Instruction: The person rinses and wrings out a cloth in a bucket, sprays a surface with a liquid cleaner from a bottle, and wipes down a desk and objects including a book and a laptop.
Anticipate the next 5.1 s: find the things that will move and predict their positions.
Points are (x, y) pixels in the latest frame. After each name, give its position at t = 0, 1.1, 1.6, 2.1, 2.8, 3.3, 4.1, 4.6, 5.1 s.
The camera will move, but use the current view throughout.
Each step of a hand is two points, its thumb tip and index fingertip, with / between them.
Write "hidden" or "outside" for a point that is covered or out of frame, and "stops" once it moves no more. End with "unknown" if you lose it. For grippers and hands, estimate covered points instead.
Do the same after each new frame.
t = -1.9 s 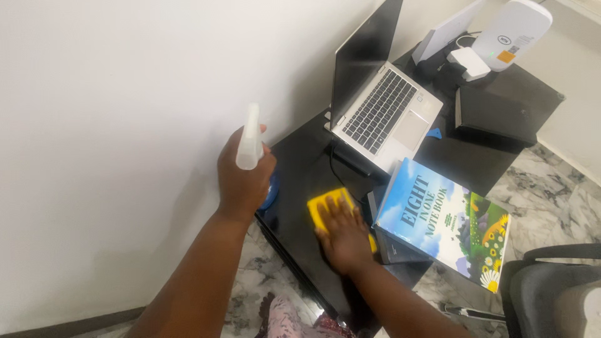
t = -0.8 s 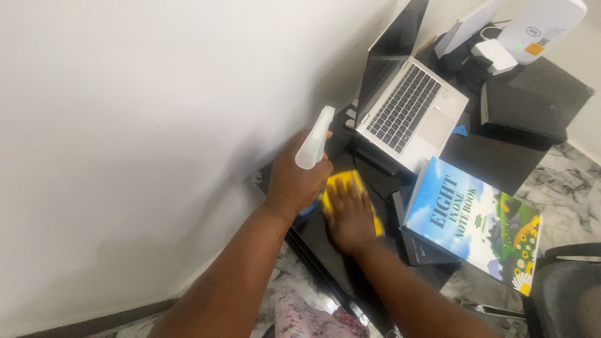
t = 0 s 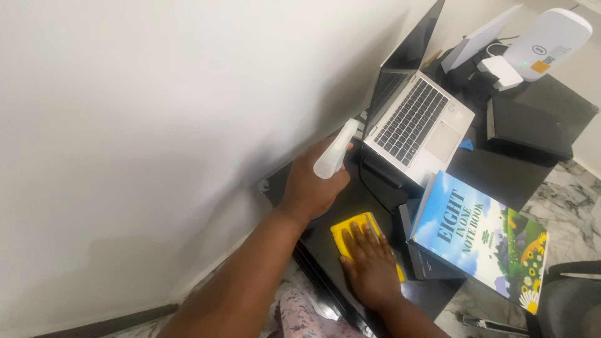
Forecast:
blue spray bottle with white trigger: (327, 175) (329, 194) (309, 195) (305, 188) (299, 163) (331, 192) (347, 208) (345, 195) (345, 195)
yellow cloth: (363, 242) (366, 246) (369, 223) (374, 273) (323, 197) (337, 246) (355, 285) (353, 266) (353, 266)
left hand: (343, 170)/(349, 144) (362, 183)/(367, 160) (331, 189)/(343, 166) (323, 174)/(340, 157) (314, 154)/(335, 123) (355, 191)/(377, 167) (390, 226)/(384, 183) (432, 255)/(412, 220) (432, 246)/(408, 223)
right hand: (343, 256)/(346, 228) (347, 266)/(354, 237) (346, 221)/(363, 201) (348, 266)/(369, 247) (276, 187)/(295, 168) (313, 264)/(323, 236) (385, 266)/(382, 256) (480, 245)/(503, 238) (486, 235)/(523, 223)

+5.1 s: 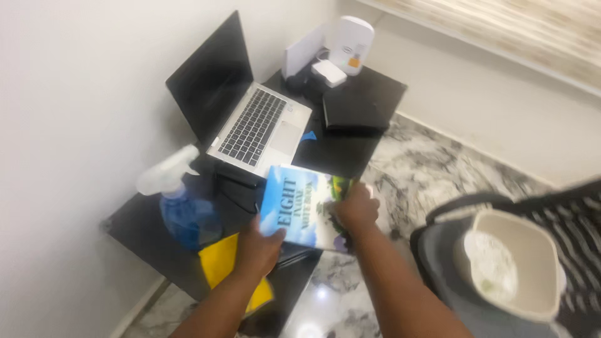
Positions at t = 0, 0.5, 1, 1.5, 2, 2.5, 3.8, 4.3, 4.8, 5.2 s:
colourful notebook stacked on a dark book: (316, 208) (313, 210) (305, 218) (318, 205) (349, 153) (354, 139) (352, 133) stops
black external drive with cable: (237, 178) (237, 178) (237, 178) (237, 178) (237, 178) (237, 178) (237, 178) (253, 184) (257, 187) (265, 196)
left hand: (282, 231)/(265, 218) (275, 239)/(258, 239) (277, 227)/(274, 229) (294, 215)/(285, 219) (330, 168)/(323, 175) (334, 147)/(325, 154) (260, 212)/(248, 216) (253, 207)/(233, 209) (258, 210)/(257, 211) (254, 212)/(248, 211)
right hand: (327, 206)/(353, 186) (326, 200)/(352, 176) (319, 193)/(335, 192) (334, 177)/(337, 176) (358, 128)/(360, 125) (364, 121)/(370, 119) (267, 213)/(265, 207) (261, 200)/(263, 196) (268, 204)/(273, 187) (285, 208)/(281, 193)

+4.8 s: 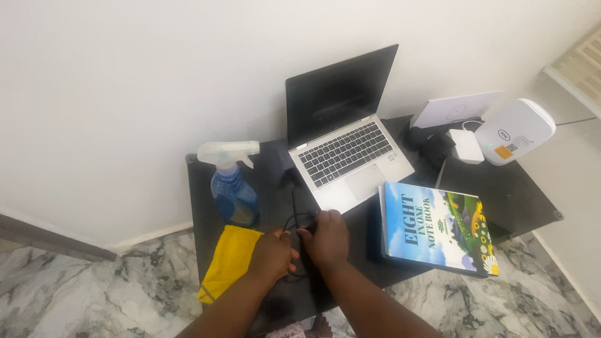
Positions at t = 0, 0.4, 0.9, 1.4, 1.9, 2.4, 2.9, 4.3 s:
yellow cloth: (228, 263) (228, 263) (228, 263) (228, 263) (228, 263) (228, 263) (228, 263) (256, 265)
black external drive with cable: (305, 208) (305, 223) (305, 222) (410, 195) (471, 217) (462, 219) stops
left hand: (287, 232)/(289, 230) (282, 232)/(281, 225) (296, 234)/(294, 225) (395, 203)/(394, 201) (446, 223)/(445, 220) (428, 224)/(424, 219) (333, 202)/(327, 196) (252, 168)/(236, 157)
right hand: (301, 232)/(317, 220) (313, 248)/(321, 231) (306, 245)/(315, 227) (405, 216)/(418, 207) (458, 229)/(487, 230) (450, 237)/(480, 231) (341, 199)/(352, 182) (231, 262)/(245, 230)

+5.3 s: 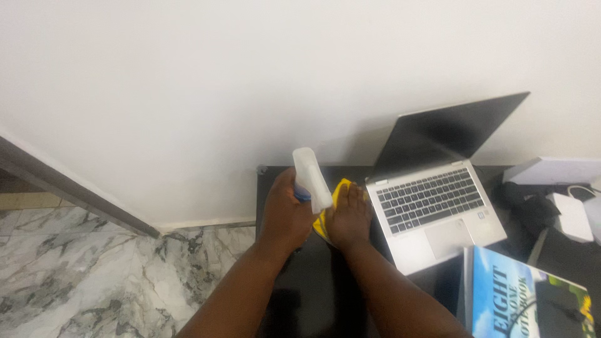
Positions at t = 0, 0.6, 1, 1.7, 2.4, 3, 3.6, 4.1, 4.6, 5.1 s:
blue spray bottle with white trigger: (304, 192) (308, 194) (312, 203) (317, 218) (305, 219) (299, 235) (352, 282) (334, 268) (341, 275) (342, 324)
yellow cloth: (334, 210) (339, 181) (342, 217) (352, 258) (343, 239) (345, 297) (367, 287) (369, 287) (369, 286) (375, 287)
left hand: (323, 196)/(310, 174) (325, 195)/(311, 171) (329, 210)/(316, 184) (338, 227)/(325, 201) (328, 222)/(322, 203) (318, 243)/(313, 216) (367, 318)/(358, 258) (355, 286)/(343, 240) (378, 274)/(355, 243) (375, 297)/(361, 270)
right hand: (330, 206)/(348, 185) (314, 202)/(323, 167) (333, 215)/(349, 191) (335, 252)/(357, 229) (326, 232)/(346, 208) (325, 300)/(335, 261) (347, 284)/(360, 259) (349, 285)/(361, 251) stops

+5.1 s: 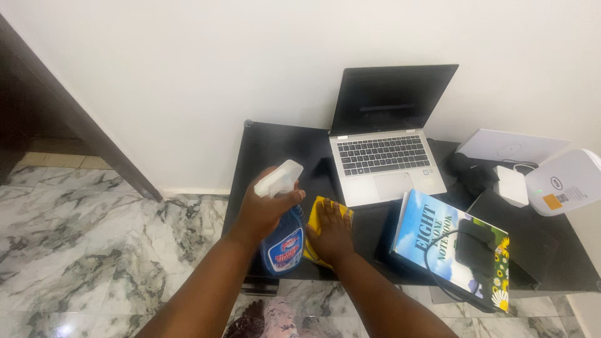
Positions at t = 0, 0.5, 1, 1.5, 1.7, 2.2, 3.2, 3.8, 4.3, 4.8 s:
blue spray bottle with white trigger: (282, 228) (284, 215) (276, 233) (255, 280) (255, 274) (261, 273) (268, 268) (262, 264) (251, 202) (255, 177)
yellow cloth: (327, 231) (325, 231) (325, 232) (324, 230) (323, 229) (317, 249) (321, 233) (323, 224) (285, 184) (310, 179)
left hand: (301, 193)/(296, 178) (302, 201)/(298, 179) (299, 200)/(293, 192) (281, 238)/(274, 230) (286, 239)/(276, 227) (283, 228)/(293, 213) (295, 223)/(289, 218) (288, 229)/(279, 215) (269, 191)/(262, 162) (274, 165)/(262, 140)
right hand: (306, 226)/(321, 201) (307, 227)/(323, 204) (307, 228)/(323, 203) (306, 226)/(322, 203) (306, 225)/(321, 202) (288, 217)/(282, 209) (308, 212)/(319, 209) (300, 221)/(324, 202) (257, 209)/(271, 185) (292, 176)/(309, 158)

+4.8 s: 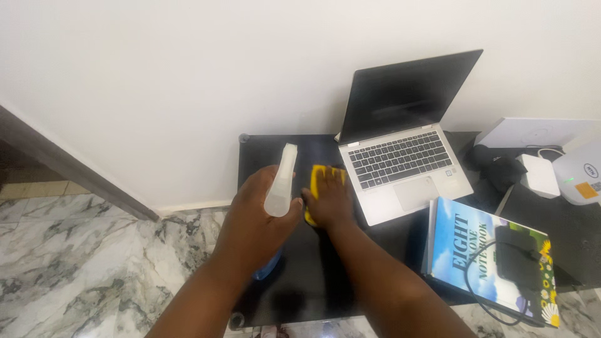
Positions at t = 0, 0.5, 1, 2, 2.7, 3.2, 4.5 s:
blue spray bottle with white trigger: (275, 216) (309, 191) (388, 219) (299, 154) (267, 139) (271, 158) (261, 177)
yellow cloth: (324, 191) (314, 250) (391, 258) (324, 173) (312, 150) (272, 226) (316, 228)
left hand: (297, 200)/(277, 168) (332, 185)/(324, 154) (411, 217)/(406, 188) (314, 156)/(306, 130) (282, 139)/(274, 116) (286, 157)/(274, 130) (280, 172)/(269, 143)
right hand: (304, 190)/(321, 167) (292, 261)/(296, 228) (371, 252)/(389, 230) (301, 183)/(324, 165) (291, 162)/(298, 137) (251, 204)/(256, 186) (299, 233)/(307, 204)

